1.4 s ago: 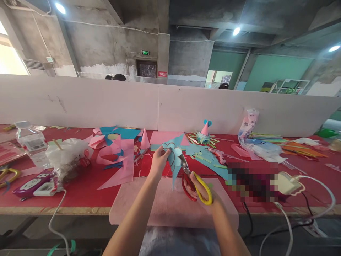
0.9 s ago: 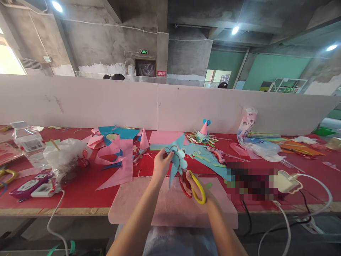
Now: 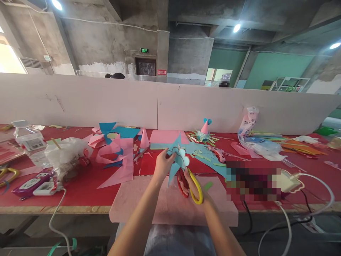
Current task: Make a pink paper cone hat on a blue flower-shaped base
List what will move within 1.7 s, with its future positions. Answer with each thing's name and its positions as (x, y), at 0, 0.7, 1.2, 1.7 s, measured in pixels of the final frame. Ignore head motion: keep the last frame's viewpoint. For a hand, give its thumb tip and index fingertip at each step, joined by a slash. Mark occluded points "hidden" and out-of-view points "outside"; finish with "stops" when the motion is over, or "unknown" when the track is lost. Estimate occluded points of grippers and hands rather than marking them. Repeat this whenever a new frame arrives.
right hand: (185, 169)/(182, 182) (182, 168)/(180, 182) (180, 167)/(181, 180) (178, 168)/(181, 180)

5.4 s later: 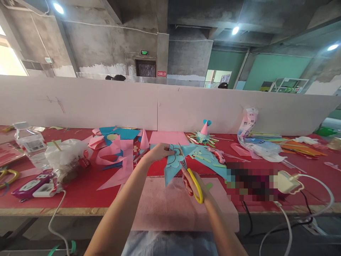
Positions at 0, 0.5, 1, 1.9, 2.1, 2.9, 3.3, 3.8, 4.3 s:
light blue paper flower: (174, 155) (172, 154) (174, 153) (174, 147) (174, 147) (176, 148) (175, 149) (172, 149) (169, 149)
light blue paper sheet: (171, 171) (170, 170) (170, 169) (177, 165) (177, 165) (179, 165) (179, 164) (175, 166) (172, 167)
left hand: (176, 153)/(174, 155) (175, 152)/(175, 154) (177, 148)/(176, 152) (175, 149)/(176, 151) (175, 149)/(176, 151) (178, 151)/(179, 150) (177, 151)/(178, 151) (174, 151)/(175, 151) (171, 150)/(172, 150)

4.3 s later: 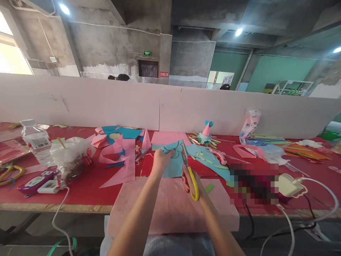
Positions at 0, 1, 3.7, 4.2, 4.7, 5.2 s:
light blue paper flower: (172, 149) hidden (170, 150) (169, 150) (170, 152) (175, 157)
light blue paper sheet: (174, 167) hidden (174, 176) stops

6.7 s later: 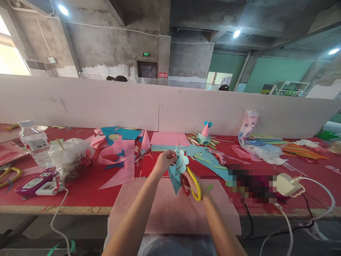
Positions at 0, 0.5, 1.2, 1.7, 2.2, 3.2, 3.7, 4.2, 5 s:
light blue paper flower: (180, 160) (180, 161) (182, 161) (183, 161) (182, 162) (177, 165) (176, 164) (174, 164) (173, 163)

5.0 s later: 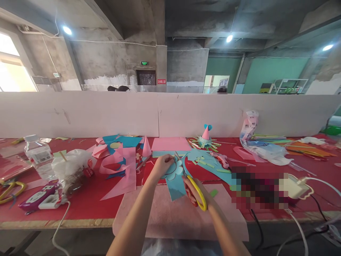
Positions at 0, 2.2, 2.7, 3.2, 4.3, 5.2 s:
scissors with yellow and red handles: (190, 184) hidden (191, 185) (197, 175) (207, 175) (207, 175)
light blue paper flower: (174, 169) (171, 169) (170, 168) (162, 169) (160, 169) (159, 168)
light blue paper sheet: (176, 188) (177, 187) (176, 187) (179, 180) (177, 181) (192, 144)
left hand: (175, 160)/(175, 162) (175, 161)/(175, 163) (175, 162)/(175, 164) (160, 161)/(161, 162) (155, 162)/(157, 163) (155, 162)/(156, 162)

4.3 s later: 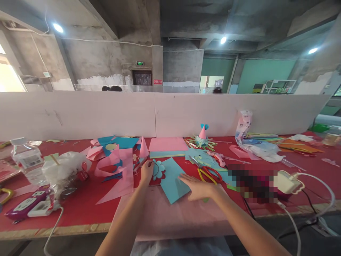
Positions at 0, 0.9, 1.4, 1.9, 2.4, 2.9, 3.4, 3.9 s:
light blue paper flower: (158, 170) (156, 168) (161, 166) (167, 157) (171, 159) (170, 161) (171, 163) (165, 158)
light blue paper sheet: (175, 181) (189, 144) (189, 148) stops
left hand: (153, 163)/(154, 163) (152, 162)/(153, 163) (155, 160)/(155, 162) (160, 161)/(159, 163) (165, 163)/(162, 167) (168, 166)/(169, 170) (168, 167)/(169, 171) (162, 161)/(163, 166)
right hand: (192, 198)/(178, 178) (197, 148)/(198, 149) (184, 158)/(181, 160) (174, 165)/(173, 165) (179, 161)/(176, 166) (177, 163)/(176, 168) (175, 164)/(174, 168) (177, 169)/(176, 170)

